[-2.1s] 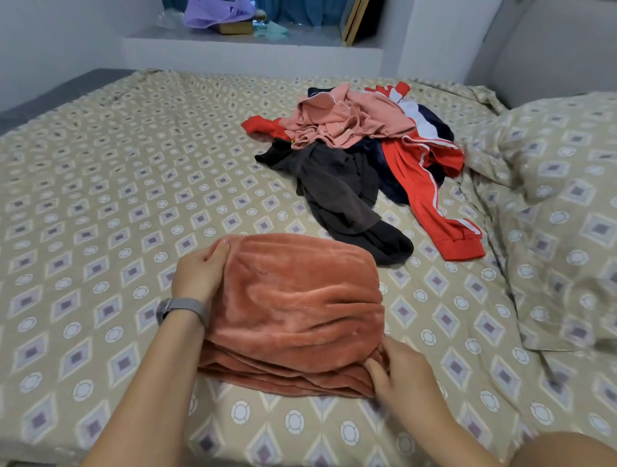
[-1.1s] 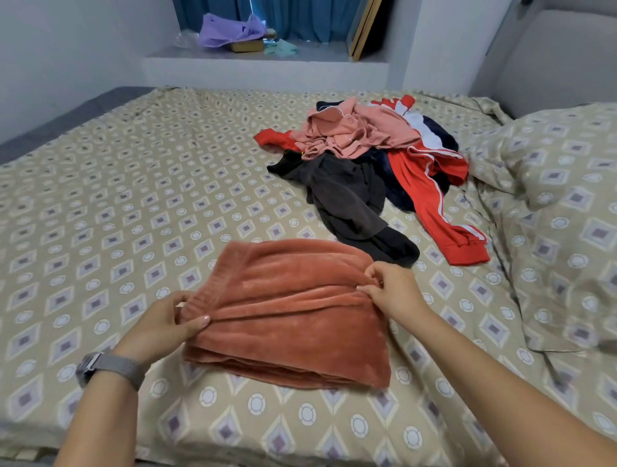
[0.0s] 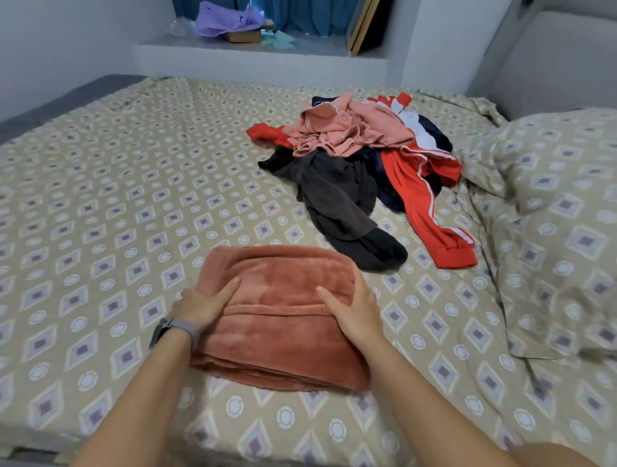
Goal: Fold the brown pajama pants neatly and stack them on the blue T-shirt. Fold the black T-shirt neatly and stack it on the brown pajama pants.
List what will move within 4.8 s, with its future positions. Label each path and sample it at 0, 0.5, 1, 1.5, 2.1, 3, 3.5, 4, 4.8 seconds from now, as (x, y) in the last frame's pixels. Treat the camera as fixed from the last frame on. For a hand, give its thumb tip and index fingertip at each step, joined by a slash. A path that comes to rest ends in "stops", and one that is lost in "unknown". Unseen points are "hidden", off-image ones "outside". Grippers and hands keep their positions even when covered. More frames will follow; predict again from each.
rust-brown fleece pajama pants: (281, 316) (284, 325) (87, 308) outside outside outside outside stops
black shorts with yellow print: (337, 197) (337, 197) (337, 197) (337, 197) (337, 197) (337, 197) (337, 197) (330, 213) (300, 259)
left hand: (243, 277)/(199, 297) (216, 285)/(216, 297) outside outside outside outside (140, 223)/(150, 199) (320, 200)/(299, 205) (304, 271)/(315, 273)
right hand: (315, 286)/(351, 260) (318, 282)/(316, 277) (11, 195)/(55, 207) outside outside (57, 210)/(90, 201) (266, 221)/(291, 205) (337, 212)/(347, 214) (347, 192)/(365, 205)

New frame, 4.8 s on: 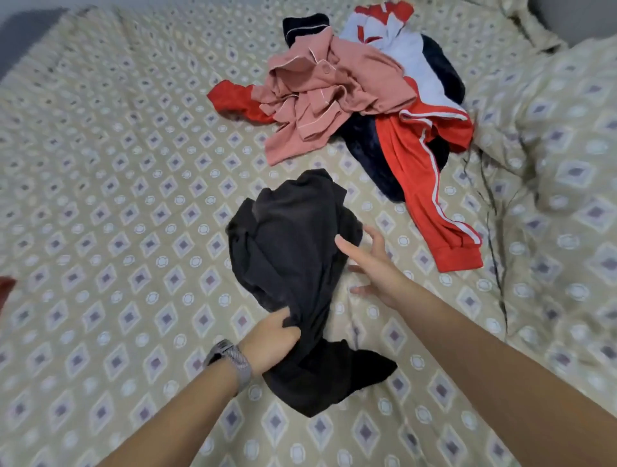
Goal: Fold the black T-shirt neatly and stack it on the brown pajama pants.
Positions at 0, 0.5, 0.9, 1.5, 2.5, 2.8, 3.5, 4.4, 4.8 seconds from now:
black shorts with yellow print: (294, 274) (288, 288) (312, 329) (367, 411) (341, 356) (344, 366) (356, 406) (371, 417) (360, 413)
left hand: (297, 333)/(309, 328) (281, 303)/(276, 306) (250, 355)/(254, 342) outside/(310, 436) (303, 402)/(233, 375) (293, 405)/(271, 400) outside/(273, 433) outside/(181, 451) (237, 444)/(249, 445)
right hand: (334, 235)/(357, 224) (300, 253)/(306, 252) (366, 299)/(367, 294) (489, 363)/(495, 352) (439, 370)/(467, 328) (453, 433)/(444, 393) (548, 458)/(531, 426) (564, 430)/(552, 400) (501, 401)/(527, 368)

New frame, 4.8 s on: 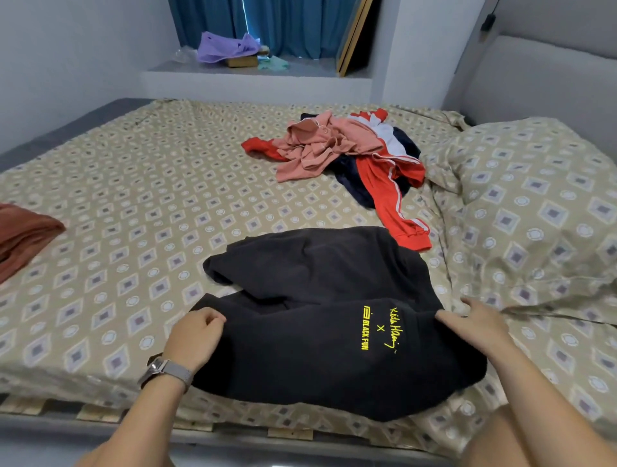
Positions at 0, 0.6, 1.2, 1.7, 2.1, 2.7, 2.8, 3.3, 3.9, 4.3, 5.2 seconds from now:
black shorts with yellow print: (323, 318) (323, 301) (324, 276) (336, 265) (335, 268) (332, 276) (330, 279) (326, 294) (321, 295) (327, 290) (335, 285)
left hand: (219, 318)/(228, 324) (244, 245)/(233, 260) (247, 203)/(242, 215) (268, 210)/(250, 193) (299, 253)/(294, 238) (235, 320)/(214, 332) (235, 333)/(223, 336) (185, 293)/(193, 281) (250, 424)/(238, 403) (194, 344)/(200, 345) (223, 340)/(235, 328)
right hand: (436, 313)/(460, 299) (384, 264)/(402, 250) (398, 205)/(395, 196) (402, 229)/(419, 197) (418, 275)/(431, 247) (424, 358)/(421, 342) (426, 345)/(418, 333) (459, 364)/(478, 358) (427, 373)/(438, 333) (464, 350)/(480, 327) (392, 430)/(379, 356)

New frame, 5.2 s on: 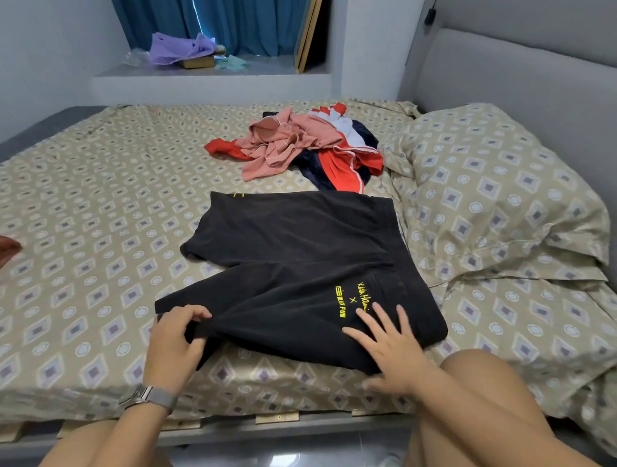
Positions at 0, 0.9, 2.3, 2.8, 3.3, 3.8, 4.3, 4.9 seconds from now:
black shorts with yellow print: (304, 272) (300, 272) (304, 246) (308, 254) (299, 244) (302, 239) (302, 250) (308, 321)
left hand: (200, 335)/(211, 321) (229, 328)/(224, 322) (228, 184)/(227, 196) (238, 209)/(237, 207) (217, 228)/(217, 213) (212, 246)/(208, 255) (197, 261)/(193, 262) (190, 339)/(169, 341)
right hand: (367, 395)/(351, 332) (409, 338)/(385, 309) (379, 212)/(384, 210) (381, 230)/(385, 227) (385, 227)/(386, 213) (381, 250)/(386, 259) (392, 272)/(397, 271) (426, 311)/(447, 314)

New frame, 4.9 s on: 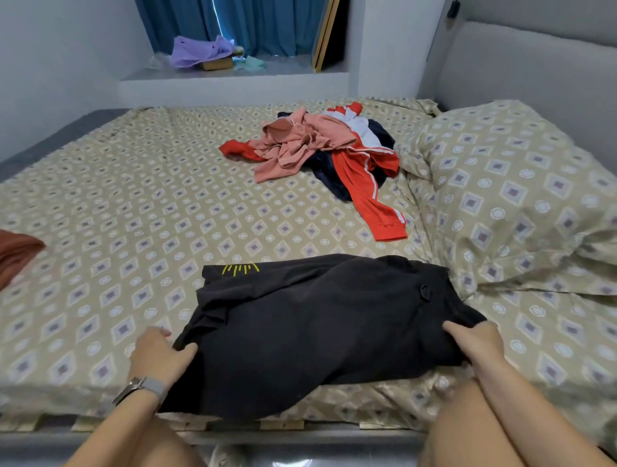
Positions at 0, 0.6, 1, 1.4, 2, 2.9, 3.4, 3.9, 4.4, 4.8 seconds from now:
black shorts with yellow print: (313, 329) (319, 328) (317, 326) (313, 322) (314, 323) (360, 318) (346, 312) (321, 313) (321, 318) (322, 322)
left hand: (195, 343)/(174, 343) (217, 291)/(217, 281) (215, 267)/(210, 262) (217, 259)/(212, 269) (217, 321)/(204, 330) (351, 298)/(347, 278) (322, 286)/(328, 282) (298, 298)/(301, 311) (298, 292)/(296, 297) (309, 300)/(270, 292)
right hand: (439, 324)/(463, 328) (406, 278)/(421, 266) (385, 269)/(395, 261) (396, 253)/(400, 254) (416, 301)/(450, 320) (422, 320)/(434, 308) (386, 279)/(398, 257) (276, 336)/(265, 322) (303, 295)/(322, 269) (317, 307)/(304, 290)

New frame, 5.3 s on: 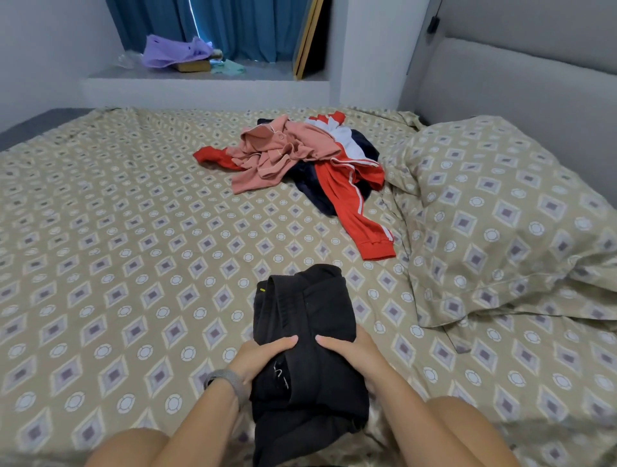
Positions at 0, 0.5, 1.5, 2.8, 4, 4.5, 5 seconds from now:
black shorts with yellow print: (308, 358) (190, 326) outside outside outside outside hidden
left hand: (303, 344)/(289, 343) (151, 310)/(151, 292) outside outside outside (49, 315)/(91, 275) (197, 214)/(213, 194)
right hand: (314, 337)/(326, 319) (187, 310)/(206, 278) outside outside outside (108, 336)/(174, 307) (280, 238)/(316, 222)

